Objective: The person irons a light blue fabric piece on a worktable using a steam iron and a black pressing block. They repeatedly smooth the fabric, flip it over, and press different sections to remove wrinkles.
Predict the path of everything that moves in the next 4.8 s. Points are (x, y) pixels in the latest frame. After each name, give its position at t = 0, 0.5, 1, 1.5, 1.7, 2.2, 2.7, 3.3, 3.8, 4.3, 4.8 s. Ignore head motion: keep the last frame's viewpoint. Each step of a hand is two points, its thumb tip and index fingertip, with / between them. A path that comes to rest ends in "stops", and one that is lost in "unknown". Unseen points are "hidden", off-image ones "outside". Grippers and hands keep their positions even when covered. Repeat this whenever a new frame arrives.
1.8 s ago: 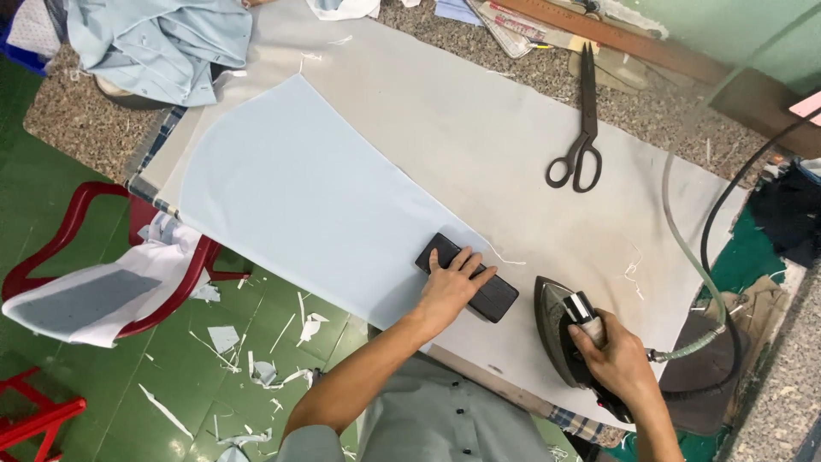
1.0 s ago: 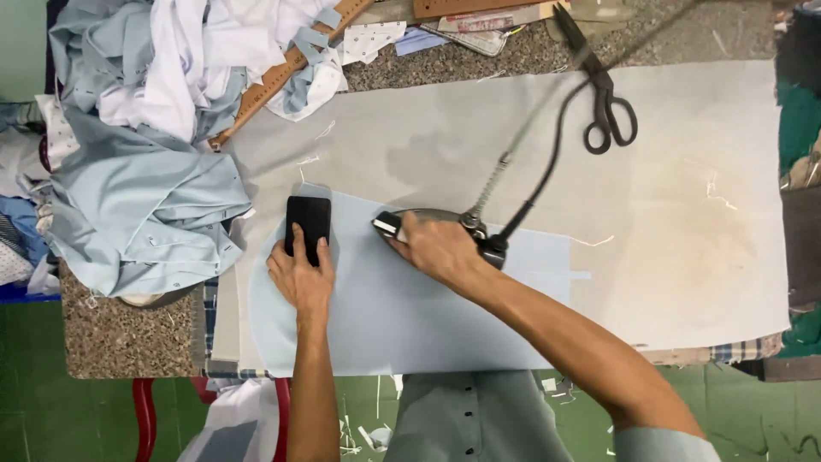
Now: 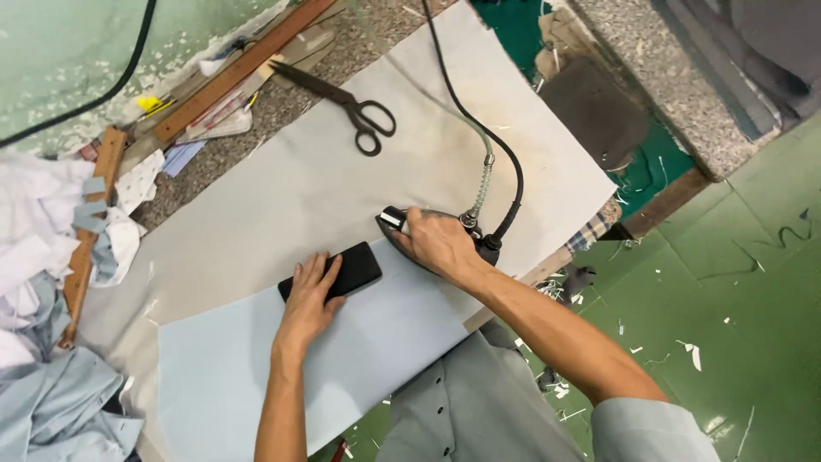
steam iron: (434, 240) (516, 204) (517, 201) (513, 206) (441, 250) (297, 392) (396, 321) (558, 211) (566, 199) (544, 159) (648, 153)
black pressing block: (331, 277) (386, 241) (386, 240) (263, 355) (253, 414) (236, 402) (285, 376) (440, 281) (289, 207) (261, 198) (261, 198)
left hand: (344, 297)/(341, 257) (402, 261)/(400, 226) (403, 260)/(400, 223) (285, 364)/(250, 353) (272, 412)/(234, 420) (244, 409)/(213, 407) (306, 385)/(283, 361) (455, 296)/(454, 268) (335, 233)/(328, 205) (393, 253)/(374, 237) (568, 184)/(542, 156)
right hand: (394, 238)/(416, 229) (498, 193)/(525, 167) (519, 245)/(531, 197) (496, 180)/(511, 158) (430, 261)/(430, 226) (283, 426)/(283, 394) (382, 345)/(391, 324) (535, 205)/(556, 195) (537, 191)/(559, 179) (510, 154)/(530, 146) (627, 128)/(650, 133)

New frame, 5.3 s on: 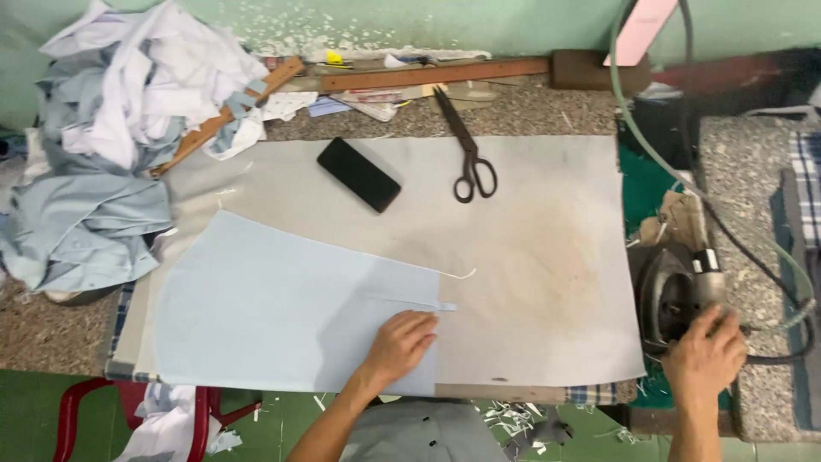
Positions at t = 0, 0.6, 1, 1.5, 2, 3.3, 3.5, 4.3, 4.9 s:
steam iron: (680, 302) (661, 310) stops
light blue fabric sleeve piece: (295, 314) (298, 326) (288, 352) (293, 358) (324, 302) (324, 277) (322, 279) (317, 286) (315, 288)
left hand: (434, 333)/(436, 322) (254, 251)/(251, 251) (223, 383)/(223, 366) (203, 310)/(199, 283) (229, 217)/(224, 209) (261, 324)/(254, 305) (285, 300)/(281, 281) (264, 349)/(252, 327) (269, 346)/(259, 332)
right hand: (689, 333)/(718, 306) (435, 286)/(434, 283) (413, 388)/(419, 379) (411, 346)/(424, 329) (475, 284)/(482, 275) (440, 352)/(453, 333) (441, 331)/(452, 315) (456, 357)/(468, 343) (439, 360)/(456, 340)

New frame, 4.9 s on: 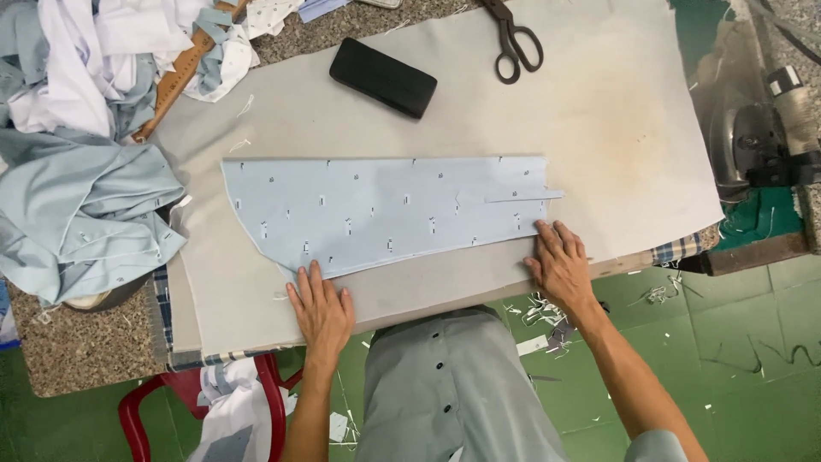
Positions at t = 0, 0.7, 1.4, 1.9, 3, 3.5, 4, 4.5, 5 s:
light blue fabric sleeve piece: (385, 212) (393, 218) (402, 221) (393, 221) stops
left hand: (344, 290)/(327, 279) (369, 256)/(345, 228) (403, 231)/(380, 203) (212, 316)/(184, 325) (250, 279)/(240, 278) (348, 295)/(324, 273) (364, 295)/(332, 272) (355, 278)/(324, 255) (349, 256)/(320, 229)
right hand: (524, 256)/(535, 232) (458, 221)/(467, 194) (574, 198)/(606, 179) (490, 202)/(503, 179) (490, 203)/(502, 181) (488, 207)/(501, 182) (489, 206)/(499, 179) (482, 205)/(494, 177) (477, 212)/(489, 183)

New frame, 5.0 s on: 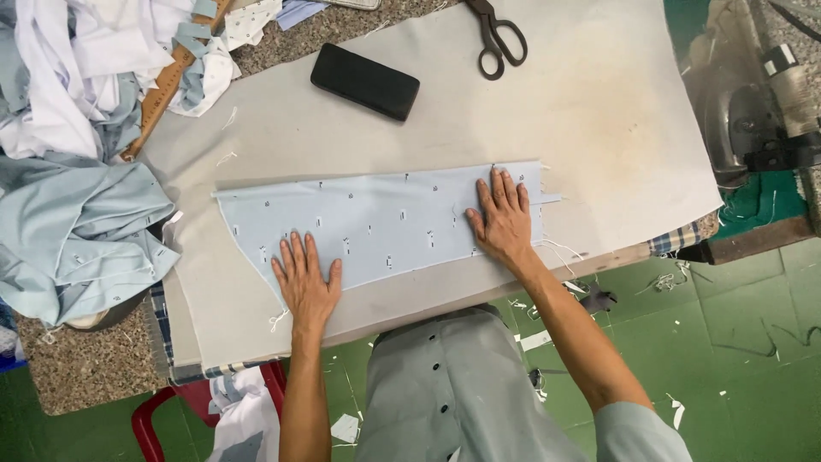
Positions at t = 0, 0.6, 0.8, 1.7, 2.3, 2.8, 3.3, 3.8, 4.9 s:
black pressing block: (364, 82) (364, 82) (364, 82) (364, 82) (364, 82) (364, 82) (364, 82) (367, 78) (486, 226)
left hand: (339, 262)/(309, 236) (360, 233)/(332, 206) (361, 232)/(334, 206) (259, 260)/(231, 249) (331, 295)/(312, 287) (360, 279)/(341, 273) (333, 234)/(317, 221) (370, 101)/(368, 69) (503, 249)/(487, 222)
right hand: (466, 210)/(477, 180) (407, 202)/(420, 174) (549, 182)/(582, 167) (450, 199)/(456, 172) (509, 220)/(499, 211) (523, 241)/(524, 235) (547, 229)/(558, 227) (579, 274)/(589, 270) (757, 87)/(771, 87)

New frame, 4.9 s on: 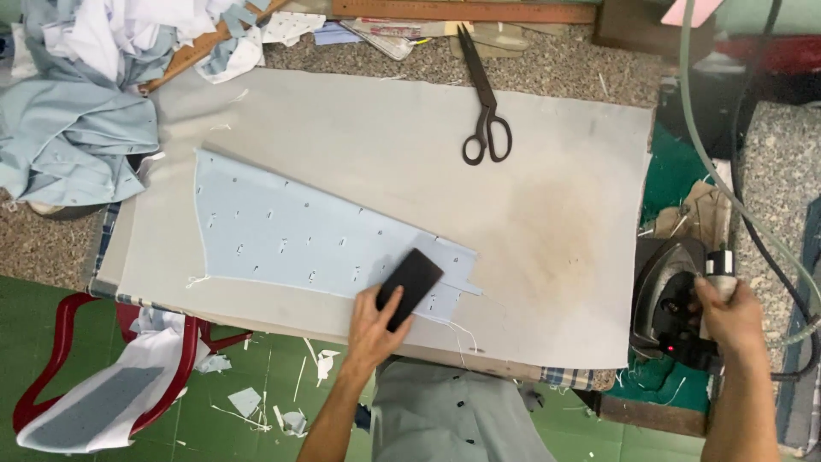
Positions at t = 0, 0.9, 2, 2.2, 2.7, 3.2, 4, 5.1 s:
steam iron: (680, 305) (375, 233) (239, 155) (243, 156) (242, 158) (222, 150) (211, 143) (298, 189)
black pressing block: (405, 289) (450, 299) (450, 299) (419, 285) (331, 247) (249, 215) (244, 211) (195, 167)
left hand: (412, 315)/(400, 286) (277, 228)/(261, 201) (396, 291)/(392, 257) (474, 304)/(490, 283) (360, 249)/(358, 240) (280, 231)/(265, 201) (273, 226)/(264, 198) (211, 186)/(214, 146)
right hand: (699, 280)/(713, 286) (337, 242)/(346, 211) (193, 149)/(214, 138) (194, 149)/(217, 136) (189, 161)/(217, 139) (175, 151)/(193, 134) (161, 147)/(183, 128) (248, 191)/(274, 175)

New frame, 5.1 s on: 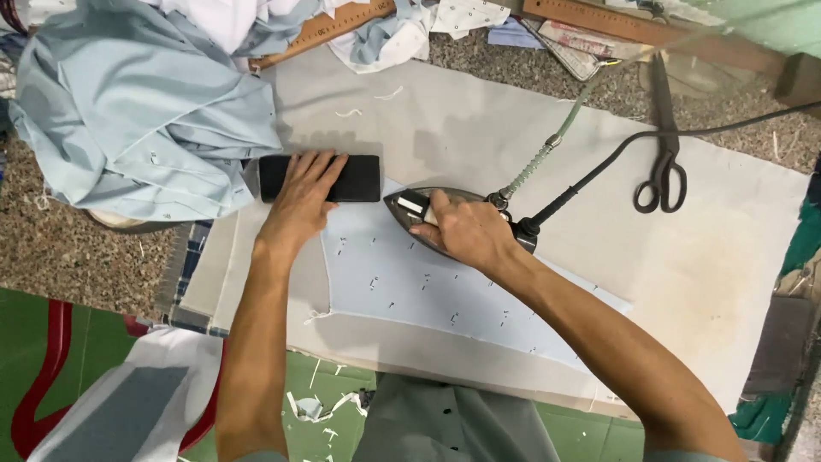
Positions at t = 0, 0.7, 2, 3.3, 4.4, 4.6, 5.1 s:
steam iron: (454, 222) (584, 288) (725, 360) (599, 311) (610, 350) (615, 355) (616, 346)
black pressing block: (319, 178) (447, 237) (576, 296) (402, 225) stops
left hand: (334, 202)/(347, 155) (447, 265)/(479, 227) (578, 310)/(606, 288) (486, 311)/(478, 336) (687, 449)/(680, 427) outside/(637, 455) (564, 457)/(561, 435)
right hand: (416, 229)/(442, 209) (551, 290)/(570, 274) (702, 361)/(711, 345) (579, 326)/(575, 290) (587, 349)/(603, 334) (591, 354)/(607, 336) (586, 354)/(603, 328)

